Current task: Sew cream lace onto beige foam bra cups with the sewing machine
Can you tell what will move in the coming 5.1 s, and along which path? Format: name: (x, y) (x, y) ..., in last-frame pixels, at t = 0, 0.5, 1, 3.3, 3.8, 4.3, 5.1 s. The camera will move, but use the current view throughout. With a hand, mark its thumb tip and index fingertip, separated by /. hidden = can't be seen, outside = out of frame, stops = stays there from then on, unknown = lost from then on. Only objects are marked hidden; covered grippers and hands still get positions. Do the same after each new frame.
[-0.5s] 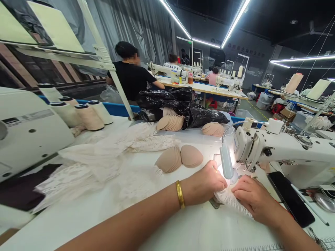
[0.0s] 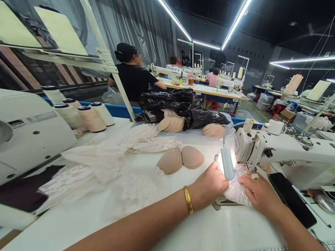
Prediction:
beige foam cup with cream lace: (234, 190) (236, 185) (228, 179) (232, 180) (224, 175) (223, 162) (220, 162)
cream lace piece: (137, 187) (137, 187) (137, 187) (137, 187) (137, 187) (137, 187) (166, 239)
right hand: (248, 185)/(239, 185) (249, 181)/(240, 178) (238, 197)/(225, 190) (246, 178)/(239, 176) (244, 193)/(239, 199) (242, 185)/(233, 184) (226, 210)/(219, 196)

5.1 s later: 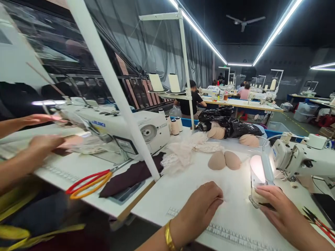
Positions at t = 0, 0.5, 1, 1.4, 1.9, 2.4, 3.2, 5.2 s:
cream lace piece: (225, 202) (237, 208) (243, 202) (246, 206) (251, 212) (252, 180) (243, 177) (241, 165)
beige foam bra cup: hidden hidden (231, 159) (241, 165) (247, 191) (251, 179) (256, 185) (259, 170)
left hand: (217, 197)/(218, 202) (229, 181)/(225, 195) (237, 163)/(237, 161) (231, 161)/(230, 161) (253, 202)/(254, 182) (244, 187)/(241, 191) (255, 191)/(253, 199) (254, 175)/(255, 181)
right hand: (262, 207)/(256, 193) (259, 208)/(254, 210) (258, 184)/(258, 194) (262, 183)/(258, 188) (260, 202)/(257, 190) (268, 192)/(262, 186) (274, 197)/(267, 202) (272, 192)/(265, 190)

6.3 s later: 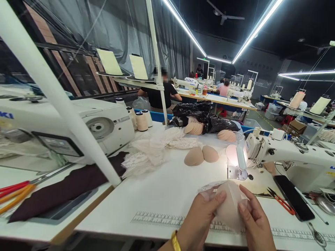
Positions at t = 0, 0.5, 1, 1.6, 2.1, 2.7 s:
cream lace piece: (215, 190) (213, 185) (214, 183) (222, 176) (237, 205) (242, 203)
beige foam bra cup: (230, 204) (233, 199) (235, 195) (237, 192) (238, 186) (240, 187)
left hand: (228, 190)/(231, 182) (224, 179)/(231, 182) (229, 179)/(234, 181) (240, 186)/(243, 187) (224, 193)/(226, 196) (224, 191)/(229, 196)
right hand: (242, 201)/(240, 185) (240, 202)/(245, 185) (241, 199)/(245, 182) (242, 208)/(247, 180) (246, 180)/(239, 185) (247, 181)/(239, 182)

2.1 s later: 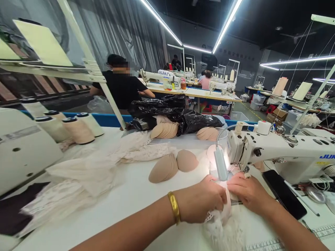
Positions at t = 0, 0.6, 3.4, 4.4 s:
cream lace piece: (224, 227) (230, 220) (226, 198) (231, 187)
beige foam bra cup: (224, 199) (227, 198) (225, 185) (228, 185)
left hand: (207, 214)/(209, 219) (206, 211)/(212, 217) (215, 190)/(218, 194) (213, 203)/(214, 203)
right hand: (234, 188)/(225, 196) (236, 187)/(226, 191) (243, 179)/(236, 179) (247, 182)/(239, 187)

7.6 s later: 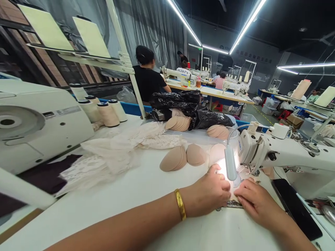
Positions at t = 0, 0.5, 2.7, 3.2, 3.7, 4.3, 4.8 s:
cream lace piece: (228, 178) (223, 164) hidden hidden hidden hidden hidden
beige foam bra cup: (225, 174) (224, 160) hidden hidden hidden hidden hidden
orange-handled thread snips: hidden hidden (284, 225) (284, 225) (284, 225) (284, 225) (277, 210)
cream lace piece: hidden hidden hidden (122, 141) (159, 150) (211, 239) (145, 249)
left hand: (227, 197)/(221, 200) (229, 181)/(226, 185) outside (143, 149)/(144, 138) (158, 166)/(161, 172) outside (157, 234)/(177, 214)
right hand: (241, 196)/(235, 201) (241, 189)/(236, 192) outside unknown

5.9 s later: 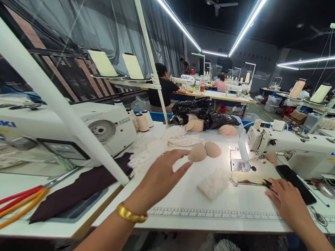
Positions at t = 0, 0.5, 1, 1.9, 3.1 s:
orange-handled thread snips: (269, 185) (280, 184) stops
cream lace piece: (214, 185) (228, 190) (219, 196) (229, 198) (228, 158)
beige foam bra cup: hidden hidden hidden (226, 185) (229, 161)
left hand: (192, 162)/(192, 154) (226, 183)/(222, 188) (212, 174)/(207, 181) (223, 169)/(219, 173) (222, 168)/(220, 174)
right hand: (267, 188)/(268, 183) (235, 194)/(236, 169) unknown

